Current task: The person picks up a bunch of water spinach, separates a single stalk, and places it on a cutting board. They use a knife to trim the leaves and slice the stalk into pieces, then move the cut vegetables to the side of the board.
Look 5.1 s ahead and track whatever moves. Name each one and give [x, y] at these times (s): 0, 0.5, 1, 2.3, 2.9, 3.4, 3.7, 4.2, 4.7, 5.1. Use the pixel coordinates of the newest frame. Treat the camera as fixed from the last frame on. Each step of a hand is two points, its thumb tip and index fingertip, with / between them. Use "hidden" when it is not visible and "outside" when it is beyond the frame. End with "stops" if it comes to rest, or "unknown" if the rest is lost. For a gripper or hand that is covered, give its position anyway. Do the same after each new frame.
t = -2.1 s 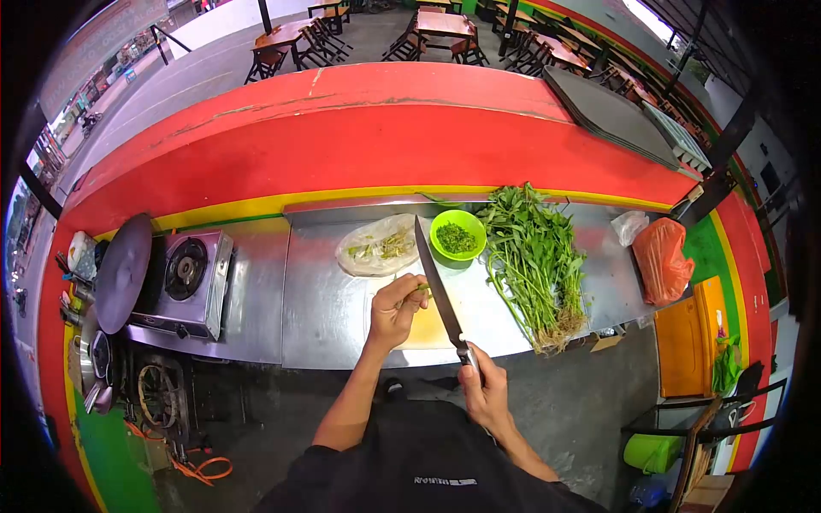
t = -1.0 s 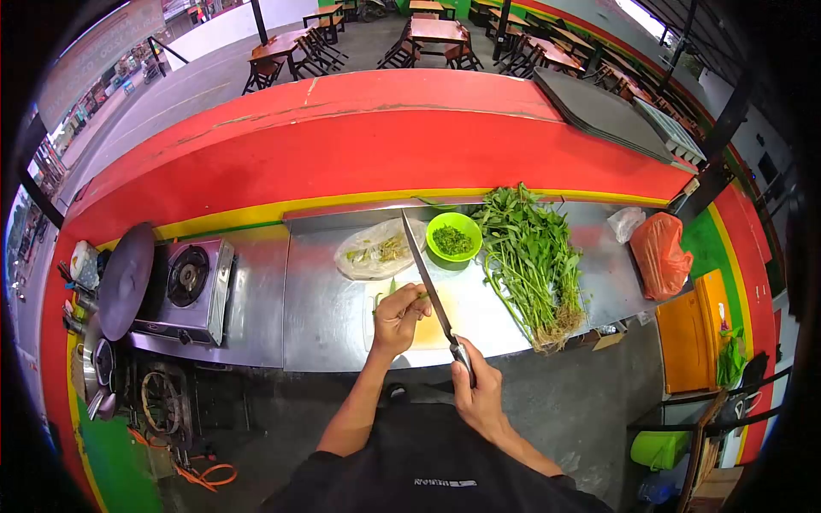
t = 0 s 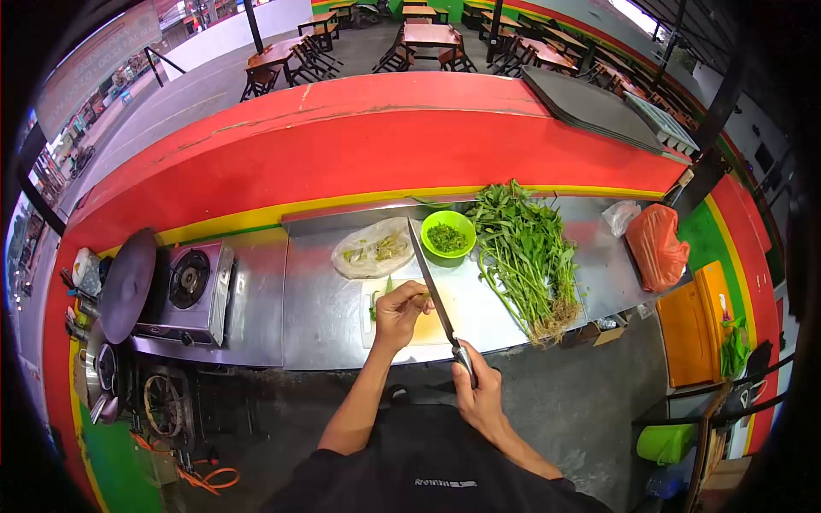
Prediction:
long kitchen knife: [437, 305] [442, 308] [435, 305] [417, 355] [414, 354] [410, 358] [410, 360] [412, 363] [407, 367] [412, 362]
single water spinach stalk: [425, 300] [428, 291] [445, 289] [446, 320] [445, 321] [444, 321] [444, 319] [440, 324] [426, 319] [432, 307]
left hand: [423, 294]/[433, 289] [426, 289]/[437, 283] [391, 280]/[413, 284] [396, 332]/[397, 352] [397, 334]/[398, 351] [401, 336]/[401, 347] [400, 337]/[395, 355] [397, 343]/[390, 361] [391, 348]/[388, 358] [400, 340]/[402, 350]
right hand: [454, 362]/[457, 339] [460, 363]/[463, 341] [459, 345]/[463, 321] [439, 374]/[437, 354] [440, 373]/[441, 357] [431, 378]/[438, 372] [431, 379]/[435, 374] [434, 383]/[438, 379] [429, 387]/[431, 379] [431, 382]/[434, 372]

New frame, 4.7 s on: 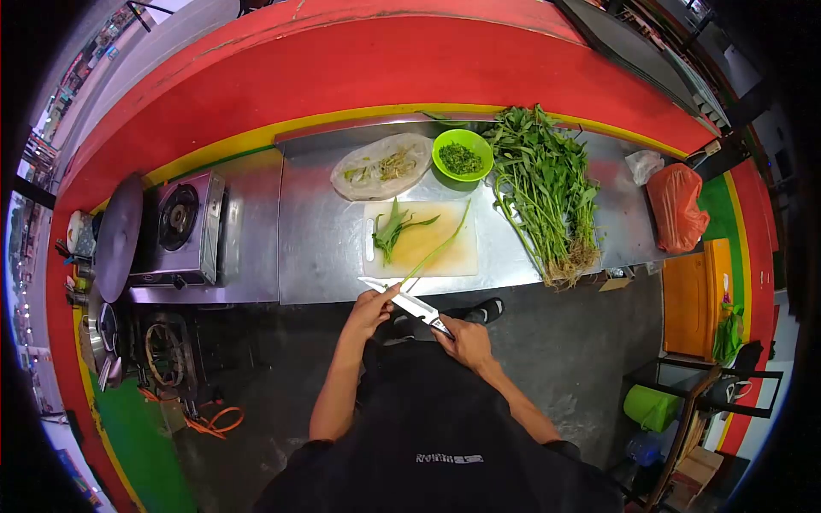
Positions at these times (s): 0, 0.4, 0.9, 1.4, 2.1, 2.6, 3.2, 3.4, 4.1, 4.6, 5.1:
long kitchen knife: [413, 305] [419, 300] [427, 288] [422, 287] [423, 291] [424, 290] [425, 288] [425, 291] [421, 293] stops
single water spinach stalk: [436, 250] [444, 238] [449, 237] [426, 228] [438, 232] [428, 231] [435, 229] [448, 230] [439, 234] [446, 237] [440, 232]
left hand: [397, 283]/[393, 293] [407, 274]/[408, 284] [414, 268]/[407, 281] [413, 271]/[405, 283] [412, 276]/[406, 289] [413, 280]/[408, 292] [417, 272]/[413, 277] [419, 271]/[415, 278] [412, 280]/[408, 291] [413, 284]/[409, 296] [414, 286]/[409, 298]
right hand: [437, 329]/[440, 319] [439, 323]/[443, 311] [449, 311]/[452, 299] [442, 311]/[446, 299] [447, 316]/[450, 300] [444, 314]/[451, 299] [446, 313]/[451, 297] [446, 313]/[450, 298] [438, 315]/[444, 304] stops

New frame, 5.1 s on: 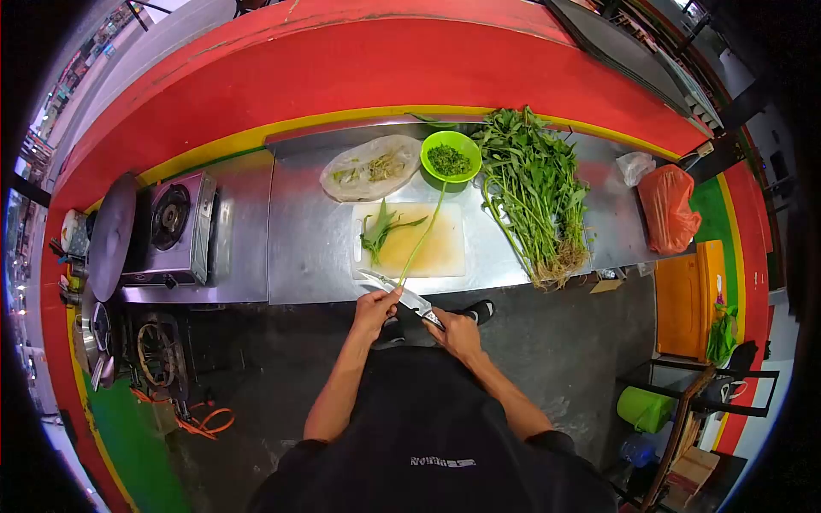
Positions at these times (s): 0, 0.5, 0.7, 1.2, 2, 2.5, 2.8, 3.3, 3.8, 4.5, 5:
single water spinach stalk: [426, 232] [421, 241] [428, 248] [431, 240] [418, 247] [407, 247] [404, 247] [427, 267] [427, 266] [417, 266] [417, 265]
left hand: [400, 286]/[396, 298] [404, 287]/[402, 299] [402, 289]/[401, 297] [401, 292]/[404, 290] [398, 280]/[393, 293] [396, 281]/[392, 295] [397, 281]/[392, 294] [411, 286]/[410, 294] stops
right hand: [427, 321]/[431, 308] [423, 318]/[430, 306] [427, 317]/[434, 305] [441, 311]/[447, 299] [432, 315]/[438, 304] [427, 315]/[433, 303] [423, 314]/[431, 303] [423, 308]/[430, 296] [429, 309]/[439, 300] [435, 313]/[440, 301] [436, 315]/[442, 300]

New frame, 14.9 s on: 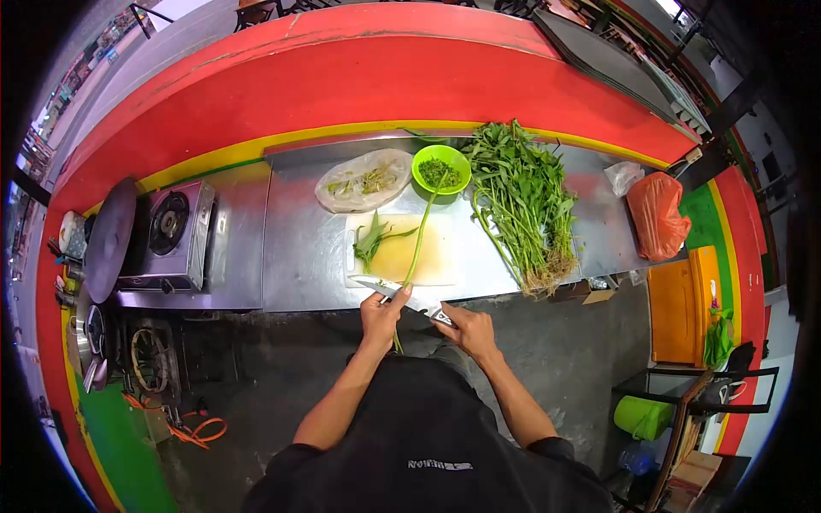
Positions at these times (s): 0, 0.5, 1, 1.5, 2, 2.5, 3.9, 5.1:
long kitchen knife: [414, 303] [417, 306] [412, 303] [414, 296] [412, 301] [410, 299] [415, 298] [407, 285]
single water spinach stalk: [414, 260] [417, 264] [408, 257] [406, 255] [406, 256] [404, 256] [414, 257] [400, 244]
left hand: [409, 285]/[405, 287] [408, 291]/[407, 293] [405, 289]/[403, 287] [397, 288]/[395, 292] [400, 290]/[398, 284] [399, 286]/[397, 281] [406, 294]/[407, 283] [393, 282]/[395, 271]

